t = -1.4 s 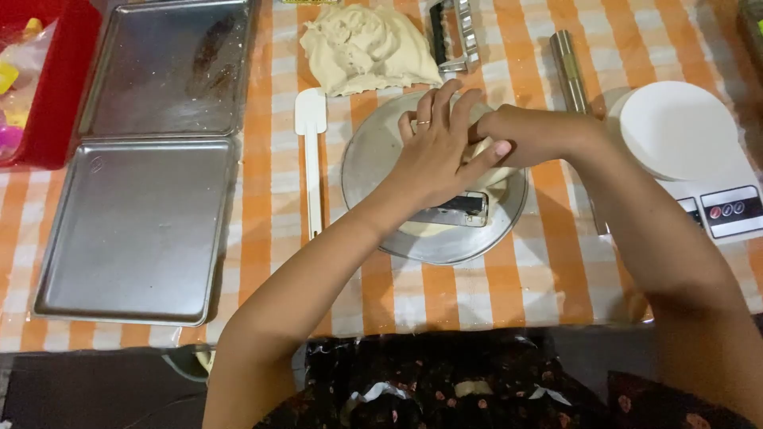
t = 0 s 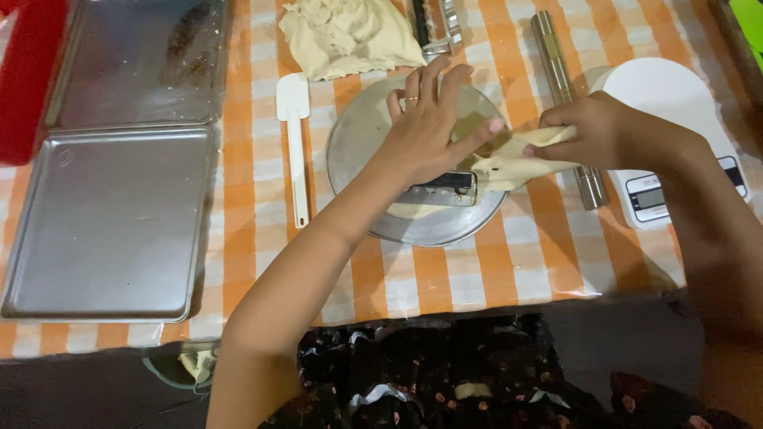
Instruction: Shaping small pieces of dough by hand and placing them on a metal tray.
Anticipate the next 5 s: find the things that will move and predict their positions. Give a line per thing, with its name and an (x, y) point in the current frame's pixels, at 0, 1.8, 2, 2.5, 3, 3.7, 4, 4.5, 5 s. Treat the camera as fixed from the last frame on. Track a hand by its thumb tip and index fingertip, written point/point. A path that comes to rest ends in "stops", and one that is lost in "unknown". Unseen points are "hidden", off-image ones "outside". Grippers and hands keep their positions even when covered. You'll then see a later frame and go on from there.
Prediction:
flat sheet of dough: (525, 158) (516, 37) (503, 72) (500, 74) (511, 59) (672, 83) (670, 96) (655, 101) (655, 91)
left hand: (497, 123)/(473, 71) (483, 113)/(470, 121) (482, 113)/(467, 124) (481, 110)/(465, 120) (478, 106)/(468, 119) (468, 96)/(458, 119) (482, 98)/(474, 114) (477, 101)/(471, 121) (470, 95)/(469, 92)
right hand: (530, 156)/(580, 147) outside (516, 28)/(522, 39) (495, 53)/(522, 29) (513, 42)/(527, 11) (693, 67)/(711, 31) (689, 67)/(693, 56) (692, 61)/(690, 70) (723, 68)/(732, 32)

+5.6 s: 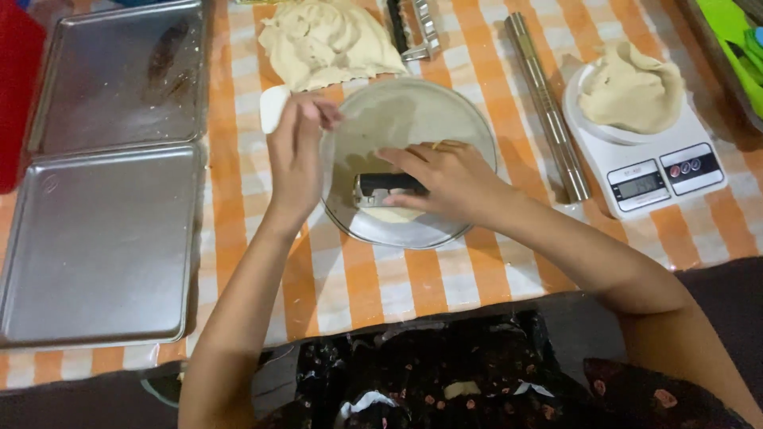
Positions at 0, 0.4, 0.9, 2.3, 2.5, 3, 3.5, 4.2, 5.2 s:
white spatula: (273, 113) (273, 113) (273, 113) (273, 113) (273, 113) (273, 113) (273, 113) (338, 256) (510, 277)
left hand: (309, 105)/(336, 105) (398, 222)/(366, 141) (400, 220)/(373, 141) (367, 191)/(348, 149) (389, 224)/(400, 228) (431, 252)/(415, 211) (328, 191)/(306, 182) (344, 273)/(348, 252) (385, 173)/(393, 163)
right hand: (387, 202)/(382, 154) (395, 189)/(390, 171) (396, 186)/(389, 170) (397, 181)/(390, 167) (396, 179)/(389, 167) (394, 180)/(387, 167) (397, 181)/(391, 167) (349, 251)/(340, 208) (452, 253)/(437, 240)

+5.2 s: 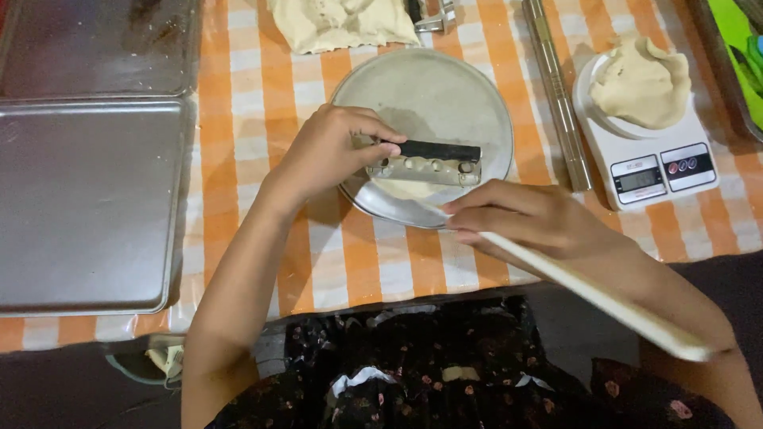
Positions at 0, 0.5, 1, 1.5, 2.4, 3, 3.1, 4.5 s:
black-handled metal dough cutter: (426, 162) (420, 166) (396, 158) (423, 161) (426, 161) (426, 160) (426, 160) (394, 152)
white spatula: (542, 265) (436, 266) (438, 116) (465, 269) (529, 266) (509, 193) (505, 188) (438, 100)
right hand: (468, 238)/(455, 224) (433, 228)/(421, 229) (413, 156)/(412, 157) (438, 231)/(432, 227) (510, 235)/(483, 223) (475, 191)/(466, 193) (466, 182)/(457, 188) (403, 131)/(394, 140)

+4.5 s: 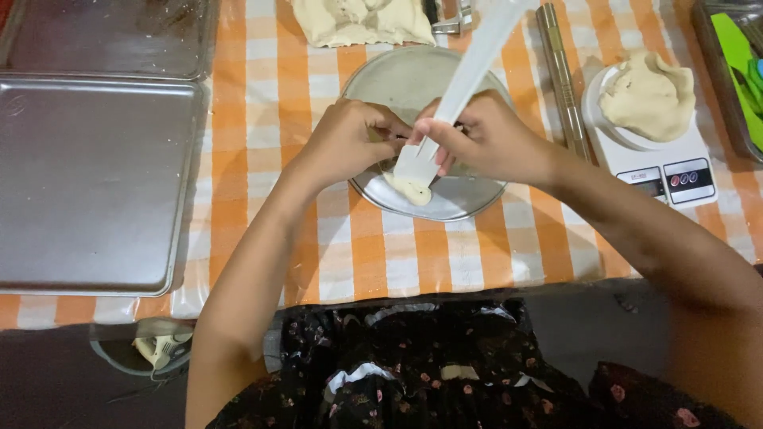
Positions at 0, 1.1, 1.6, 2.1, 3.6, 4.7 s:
black-handled metal dough cutter: (408, 145) (436, 156) stops
white spatula: (459, 93) (522, 250) (498, 232) (517, 205) (488, 198) (465, 187)
right hand: (421, 123)/(410, 133) (529, 253)/(476, 250) (539, 263)/(512, 280) (519, 226)/(493, 164) (514, 209)/(488, 192) (450, 191)/(442, 189)

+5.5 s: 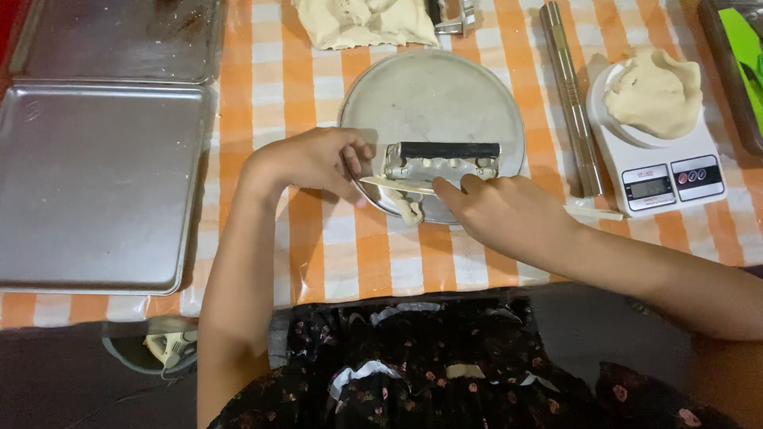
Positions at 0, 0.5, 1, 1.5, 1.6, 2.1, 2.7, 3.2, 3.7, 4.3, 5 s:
white spatula: (483, 197) (556, 111) (600, 90) (598, 103) (600, 103) (569, 112) (563, 133) (603, 116) stops
small dough scrap: (408, 207) (408, 207) (408, 207) (408, 207) (408, 207) (408, 207) (410, 199) (463, 150) outside hidden hidden
left hand: (362, 208)/(365, 163) (392, 190)/(373, 177) (370, 164)/(387, 155) (368, 158)/(374, 157) (365, 154)/(369, 155) (358, 163)/(370, 161) (391, 214)/(380, 207) (434, 169)/(442, 150) (376, 102)/(389, 82) (416, 148)/(421, 137) (418, 155)/(423, 132)
right hand: (471, 197)/(449, 188) (545, 116)/(545, 139) (575, 77)/(576, 111) (576, 91)/(590, 126) (578, 89)/(581, 121) (553, 116)/(570, 72) (537, 126)/(556, 85) (461, 183)/(457, 163) (437, 3)/outside (463, 125)/(448, 101) (460, 144)/(456, 142)

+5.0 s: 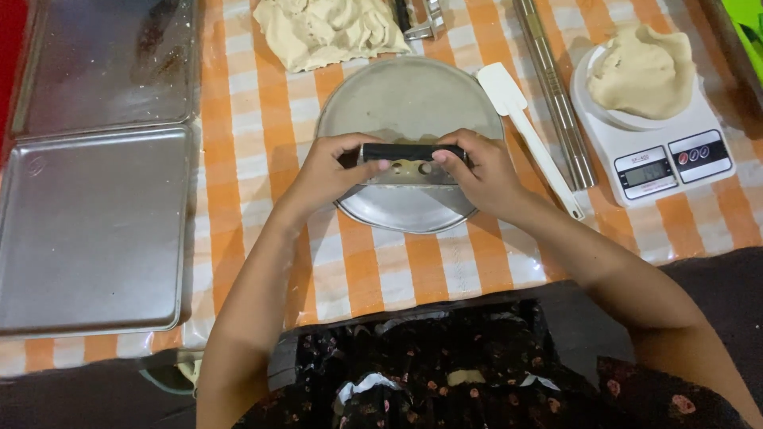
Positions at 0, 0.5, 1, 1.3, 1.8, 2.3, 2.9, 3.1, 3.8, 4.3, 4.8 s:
black-handled metal dough cutter: (412, 163) (409, 166) (415, 157) (424, 143) (431, 141) (432, 143) (434, 140) (434, 138) (436, 133) (439, 128) (441, 127)
left hand: (391, 169)/(394, 146) (388, 168)/(390, 141) (388, 178)/(386, 124) (420, 177)/(388, 113) (408, 169)/(395, 120) (407, 174)/(399, 127) (393, 170)/(390, 138) (388, 168)/(387, 141) (396, 161)/(396, 140) (394, 161)/(395, 135) (397, 170)/(397, 138)
right hand: (435, 152)/(432, 150) (435, 161)/(435, 152) (449, 149)/(447, 145) (471, 130)/(459, 134) (473, 129)/(460, 133) (472, 128)/(459, 135) (477, 125)/(462, 133) (475, 122)/(458, 133) (486, 113)/(461, 131) (488, 108)/(460, 127) (483, 107)/(457, 128)

